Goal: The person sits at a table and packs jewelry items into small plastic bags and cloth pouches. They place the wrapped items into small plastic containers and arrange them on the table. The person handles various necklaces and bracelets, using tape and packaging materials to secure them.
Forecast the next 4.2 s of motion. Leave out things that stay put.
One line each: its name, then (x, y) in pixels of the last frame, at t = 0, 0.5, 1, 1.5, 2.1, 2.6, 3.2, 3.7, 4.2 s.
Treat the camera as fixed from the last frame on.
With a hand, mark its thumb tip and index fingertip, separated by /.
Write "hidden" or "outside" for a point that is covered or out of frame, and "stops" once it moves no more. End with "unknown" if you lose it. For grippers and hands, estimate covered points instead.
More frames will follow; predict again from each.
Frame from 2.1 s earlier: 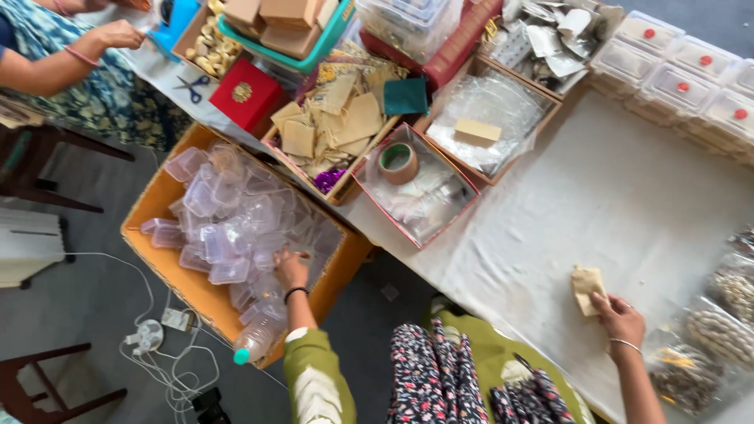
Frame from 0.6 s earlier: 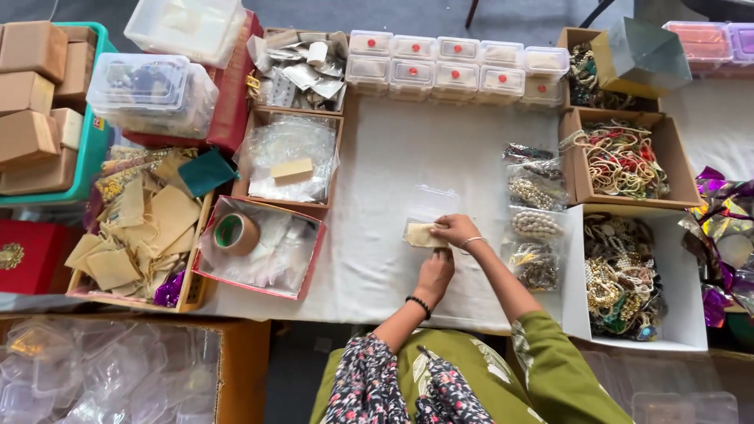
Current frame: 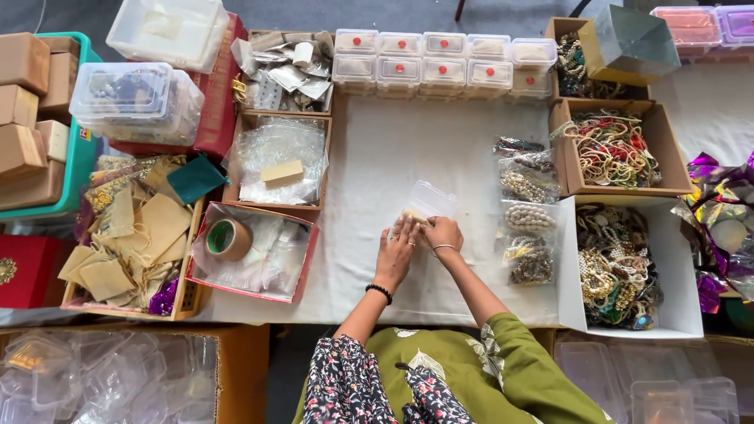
small clear plastic container: (428, 210) (429, 215) (409, 238) (403, 241) (451, 189) (560, 74) (548, 72) stops
left hand: (403, 247)/(415, 221) (411, 251)/(431, 223) (400, 274)/(409, 251) (386, 263)/(386, 247) (392, 252)/(383, 241) (389, 254)/(386, 243) (389, 252)/(389, 244) (388, 248)/(386, 239) (393, 251)/(392, 242)
right hand: (423, 225)/(430, 219) (452, 225)/(461, 188) (435, 255)/(418, 239) (417, 265)/(412, 246) (473, 187)/(478, 194) (579, 70)/(580, 72) (567, 106)/(579, 78) (603, 223)/(623, 208) (638, 162)/(646, 149)

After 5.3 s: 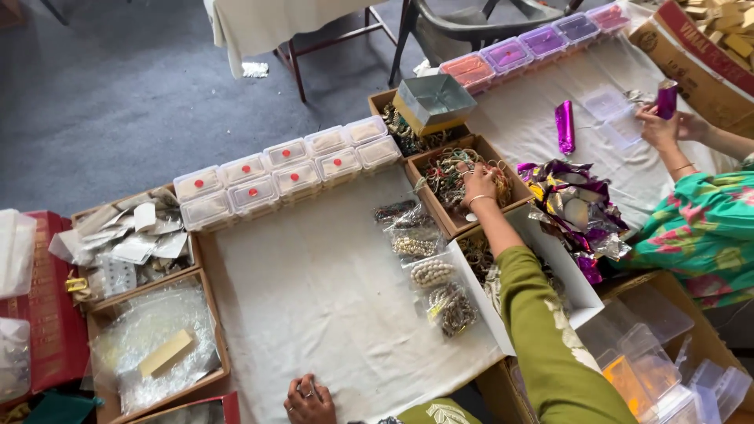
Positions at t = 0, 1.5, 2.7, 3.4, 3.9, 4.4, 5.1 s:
pale beaded necklace: hidden (478, 174) (452, 214) (461, 196) (485, 175) (482, 184) (353, 332)
left hand: (314, 385)/(311, 375) (318, 382)/(312, 373) (368, 319)/(378, 313) (336, 335)/(351, 331) (335, 338)/(351, 335) (343, 332)/(354, 322) (332, 304)/(341, 287)
right hand: (467, 201)/(459, 164) (478, 171)/(483, 164) (482, 186)/(490, 169) (460, 208)/(457, 198) (497, 165)/(502, 158) (513, 150)/(522, 140) (360, 330)/(362, 318)

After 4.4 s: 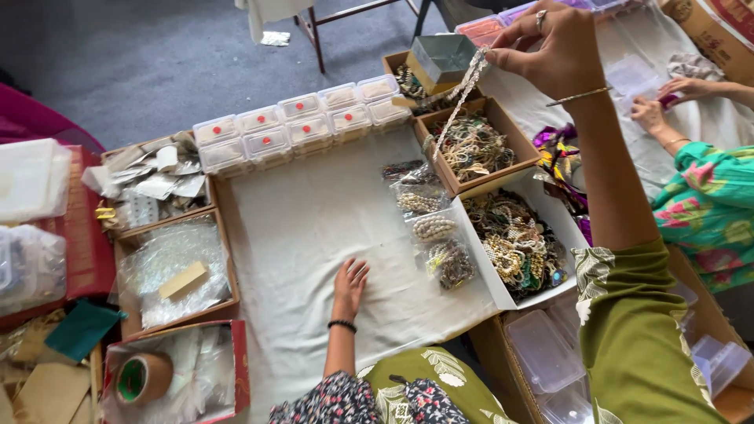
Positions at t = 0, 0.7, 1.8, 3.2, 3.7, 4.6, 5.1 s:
pale beaded necklace: (463, 92) (346, 241) (352, 276) (394, 294) hidden hidden hidden
small clear plastic bag: hidden hidden hidden (173, 355) (208, 347) (336, 288) (328, 308)
left hand: (344, 263)/(355, 257) (330, 221)/(338, 204) (316, 293)/(319, 287) (153, 351)/(150, 351) (204, 338)/(200, 339) (335, 291)/(332, 287) (329, 309)/(322, 311)
right hand: (491, 55)/(501, 45) (350, 233)/(353, 223) (351, 257)/(345, 256) (390, 277)/(385, 273) (336, 296)/(331, 298) (338, 283)/(336, 283) (331, 302)/(330, 300)

